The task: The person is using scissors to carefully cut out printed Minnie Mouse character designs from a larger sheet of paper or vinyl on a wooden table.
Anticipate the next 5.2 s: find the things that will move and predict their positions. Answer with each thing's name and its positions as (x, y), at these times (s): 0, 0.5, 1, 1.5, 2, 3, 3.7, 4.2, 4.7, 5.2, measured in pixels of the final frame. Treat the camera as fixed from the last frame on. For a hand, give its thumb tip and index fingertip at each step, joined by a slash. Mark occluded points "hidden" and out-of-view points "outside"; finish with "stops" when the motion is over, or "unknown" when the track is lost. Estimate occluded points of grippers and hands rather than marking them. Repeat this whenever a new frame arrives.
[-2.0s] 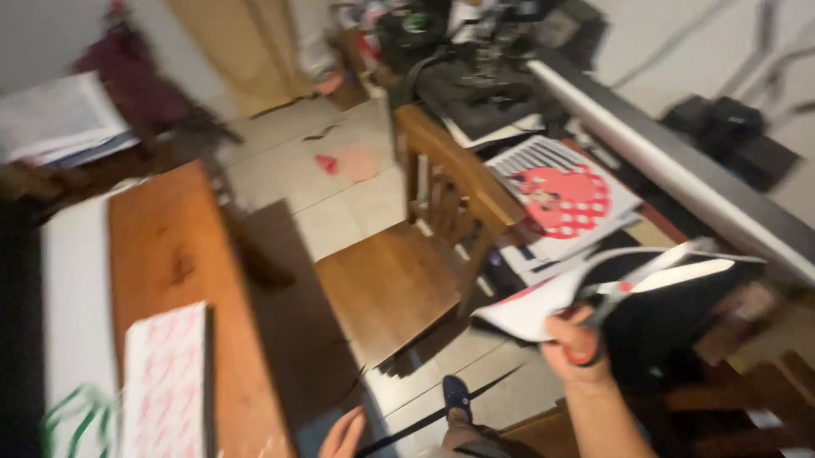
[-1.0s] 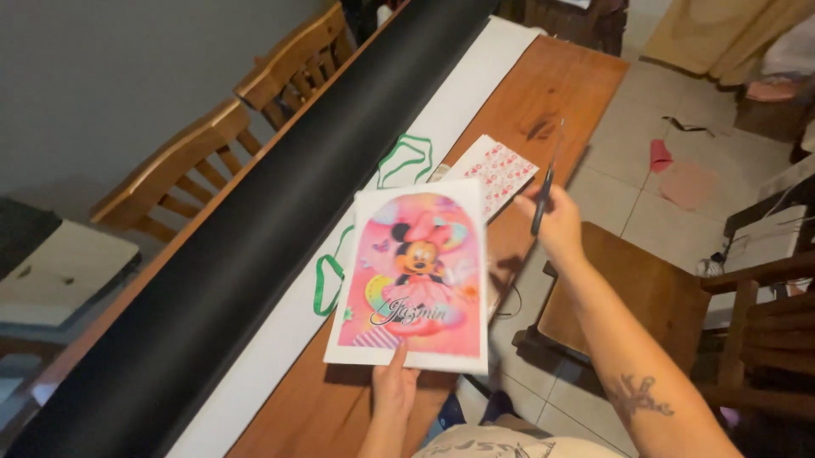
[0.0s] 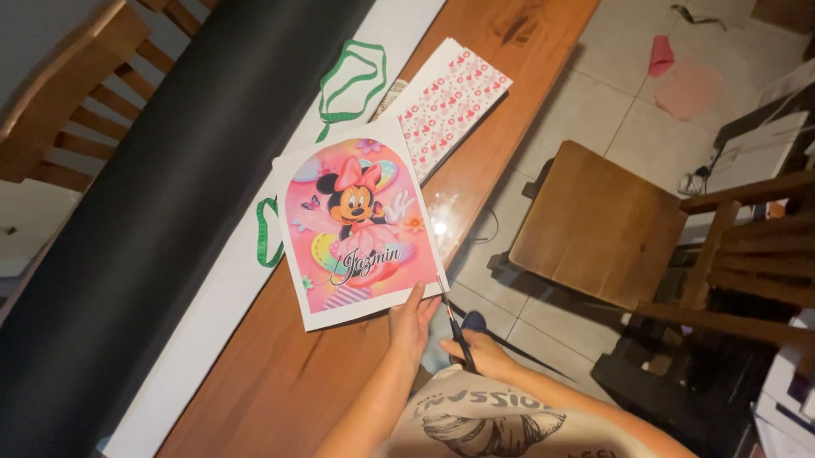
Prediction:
pink Minnie Mouse printed sheet: (358, 226) (359, 225) (358, 224) (359, 224) (358, 226) (361, 231) (363, 239) (364, 240) (366, 246) (366, 250)
black-handled scissors: (455, 324) (452, 322) (452, 323) (451, 323) (448, 317) (449, 308) (451, 301) stops
left hand: (422, 283)/(421, 283) (426, 283)/(427, 285) (424, 281)/(424, 283) (425, 282)/(426, 285) (426, 285)/(427, 289) (402, 292)/(410, 291) (411, 308)/(413, 311) (412, 308)/(415, 312) (414, 319)/(415, 315) (415, 324)/(418, 324)
right hand: (440, 341)/(460, 353) (435, 334)/(449, 356) (435, 336)/(451, 357) (436, 340)/(455, 362) (431, 331)/(447, 352) (438, 327)/(448, 341) (438, 321)/(445, 333) (439, 320)/(450, 336) (436, 316)/(448, 330) (444, 320)/(449, 330)

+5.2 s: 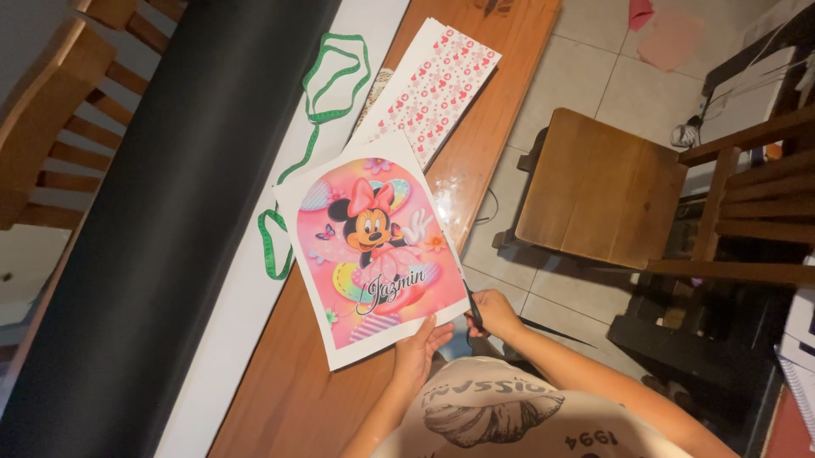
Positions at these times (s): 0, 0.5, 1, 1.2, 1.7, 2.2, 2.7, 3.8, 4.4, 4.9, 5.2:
pink Minnie Mouse printed sheet: (373, 249) (375, 253) (377, 259) (376, 260) (381, 266) (384, 271) (387, 273) (389, 280) stops
black-handled scissors: (467, 288) (467, 286) (466, 284) (465, 284) (464, 281) (464, 277) (465, 274) (461, 253) (463, 254) (459, 246) (465, 246)
left hand: (434, 316)/(436, 315) (435, 321)/(439, 323) (437, 330)/(443, 328) (436, 332)/(443, 328) (438, 342)/(446, 343) (439, 348)/(449, 353) (441, 351)/(452, 365) (438, 364)/(454, 378) (430, 370)/(444, 387) (429, 373)/(438, 387) (417, 375)/(425, 384)
right hand: (462, 308)/(469, 317) (470, 310)/(469, 319) (466, 304)/(470, 314) (464, 302)/(469, 316) (461, 297)/(469, 305) (456, 291)/(465, 305) (456, 288)/(462, 303) (451, 270)/(468, 284) (456, 272)/(482, 290) (456, 262)/(481, 279) (464, 264)/(488, 281)

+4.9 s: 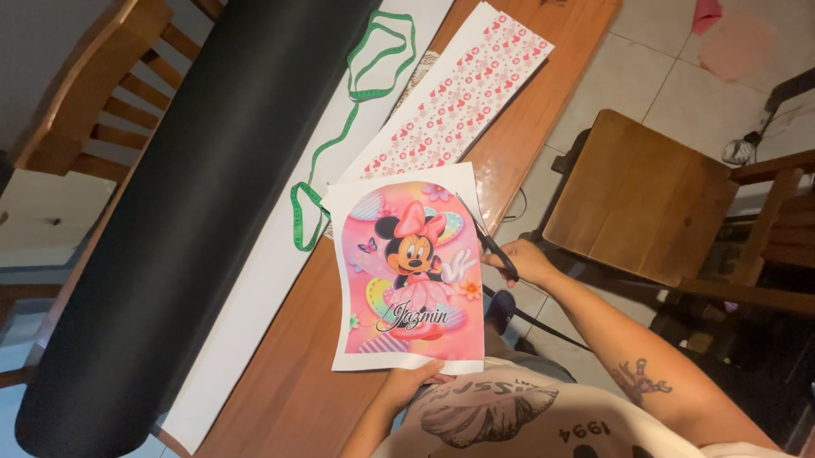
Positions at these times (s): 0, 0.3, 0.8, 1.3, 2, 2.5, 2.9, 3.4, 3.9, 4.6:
pink Minnie Mouse printed sheet: (409, 271) (408, 268) (405, 254) (409, 260) (411, 266) (408, 267) (407, 270) (398, 269) (410, 270) (398, 274)
black-handled scissors: (486, 240) (493, 241) (493, 264) (496, 263) (497, 258) (498, 262) (497, 261) (488, 273) (498, 286) (491, 286)
left hand: (442, 363)/(449, 378) (430, 363)/(437, 372) (401, 339)/(397, 337) (405, 343)/(403, 334) (401, 349)/(395, 342) (395, 350)/(392, 341) (389, 350)/(388, 333) (362, 361)/(377, 340) (373, 357)/(379, 323) (438, 310)/(442, 300)
right hand: (482, 257)/(505, 277) (490, 260)/(512, 279) (482, 280)/(495, 301) (485, 279)/(498, 303) (485, 276)/(498, 300) (489, 282)/(506, 301) (496, 283)/(506, 302) (477, 293)/(494, 313) (482, 300)/(495, 319) (480, 305)/(492, 327)

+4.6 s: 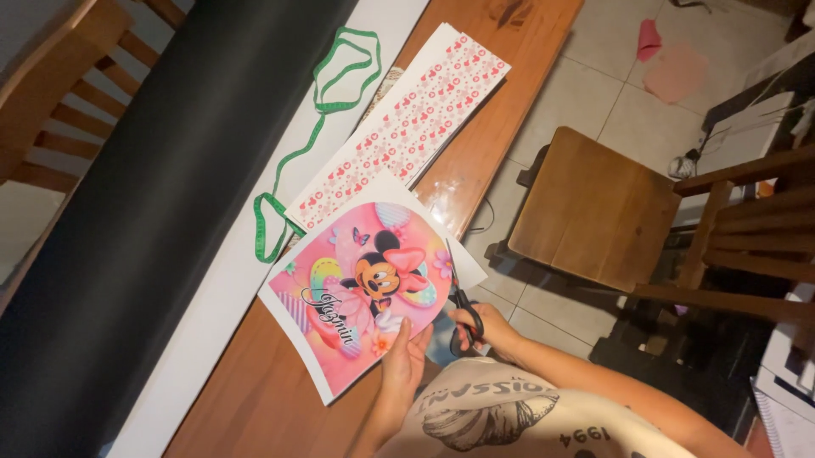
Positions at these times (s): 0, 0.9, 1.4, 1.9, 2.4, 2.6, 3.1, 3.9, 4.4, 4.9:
pink Minnie Mouse printed sheet: (367, 284) (366, 288) (366, 294) (368, 296) (368, 298) (367, 297) (367, 299) (369, 301) (363, 302) (367, 259)
left hand: (407, 319)/(411, 309) (404, 327)/(407, 318) (402, 334)/(403, 324) (401, 340)/(401, 328) (399, 344)/(400, 333) (398, 344)/(401, 334) (399, 349)/(402, 338) (394, 354)/(397, 344) (385, 353)/(380, 352) (386, 310)/(382, 298)
right hand: (447, 312)/(460, 333) (451, 315)/(476, 337) (448, 311)/(474, 333) (446, 306)/(472, 326) (445, 307)/(472, 328) (443, 306)/(472, 328) (445, 301)/(469, 324) (449, 301)/(479, 318) (458, 308)/(486, 319) (457, 309)/(479, 334)

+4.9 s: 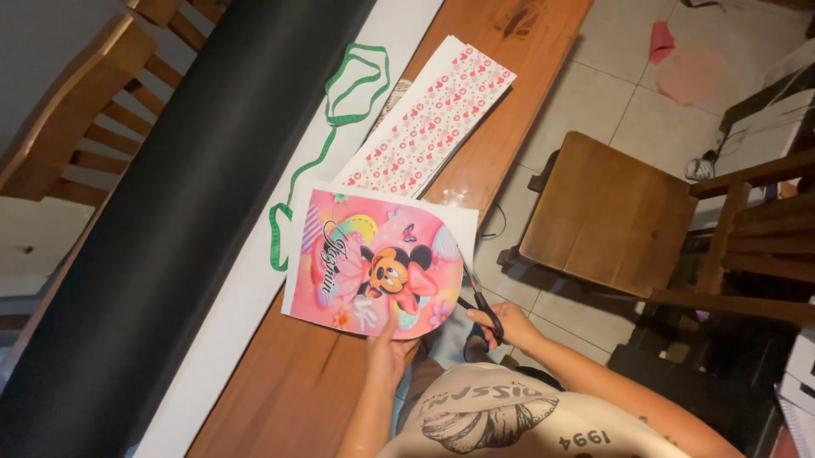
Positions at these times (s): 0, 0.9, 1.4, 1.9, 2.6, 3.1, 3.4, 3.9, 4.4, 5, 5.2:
pink Minnie Mouse printed sheet: (377, 265) (380, 271) (382, 274) (384, 277) (381, 279) (381, 280) (379, 281) (361, 273) stops
black-handled scissors: (478, 295) (480, 291) (476, 286) (477, 286) (476, 285) (477, 286) (478, 289) (460, 305) (459, 303) (456, 297) (457, 297)
left hand: (396, 314)/(393, 302) (409, 326)/(400, 311) (408, 333)/(398, 315) (406, 338)/(397, 319) (399, 343)/(389, 318) (395, 348)/(386, 322) (391, 347)/(382, 320) (406, 347)/(408, 339) (413, 351)/(410, 340) (408, 354)/(409, 349) (406, 356)/(408, 350)
right hand: (465, 313)/(488, 338) (466, 304)/(492, 330) (464, 301)/(489, 328) (465, 302)/(488, 325) (465, 302)/(493, 321) (466, 303)/(494, 323) (469, 307)/(499, 322) (450, 322)/(474, 346) (446, 318)/(473, 339) (447, 317)/(476, 330) (451, 320)/(480, 335)

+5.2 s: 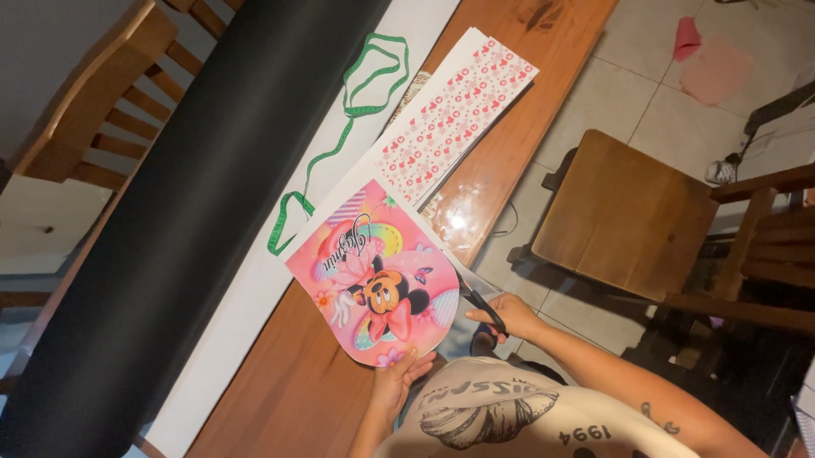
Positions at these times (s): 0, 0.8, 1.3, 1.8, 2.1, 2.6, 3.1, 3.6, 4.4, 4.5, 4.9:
pink Minnie Mouse printed sheet: (373, 271) (379, 276) (382, 278) (385, 280) (385, 282) (389, 288) (394, 291) (396, 292) (419, 292) (431, 294) (450, 297)
black-handled scissors: (470, 293) (472, 294) (471, 289) (470, 283) (469, 281) (466, 277) (464, 272) (460, 268) (503, 279) (514, 279) (540, 273)
left hand: (416, 349)/(418, 344) (417, 360)/(418, 362) (418, 364)/(421, 363) (422, 368)/(430, 356) (423, 369)/(417, 386) (428, 374)/(435, 360) (430, 375)/(435, 356) (400, 395)/(390, 417) (418, 236)/(389, 250) (432, 237)/(403, 256) (475, 234)/(407, 251)
right hand: (463, 315)/(493, 331) (471, 310)/(485, 318) (462, 303)/(481, 314) (457, 295)/(483, 303) (458, 293)/(477, 308) (463, 290)/(473, 301) (459, 286)/(466, 300) (457, 279)/(471, 296) (510, 295)/(531, 291) (521, 294)/(538, 293) (544, 293)/(563, 296)

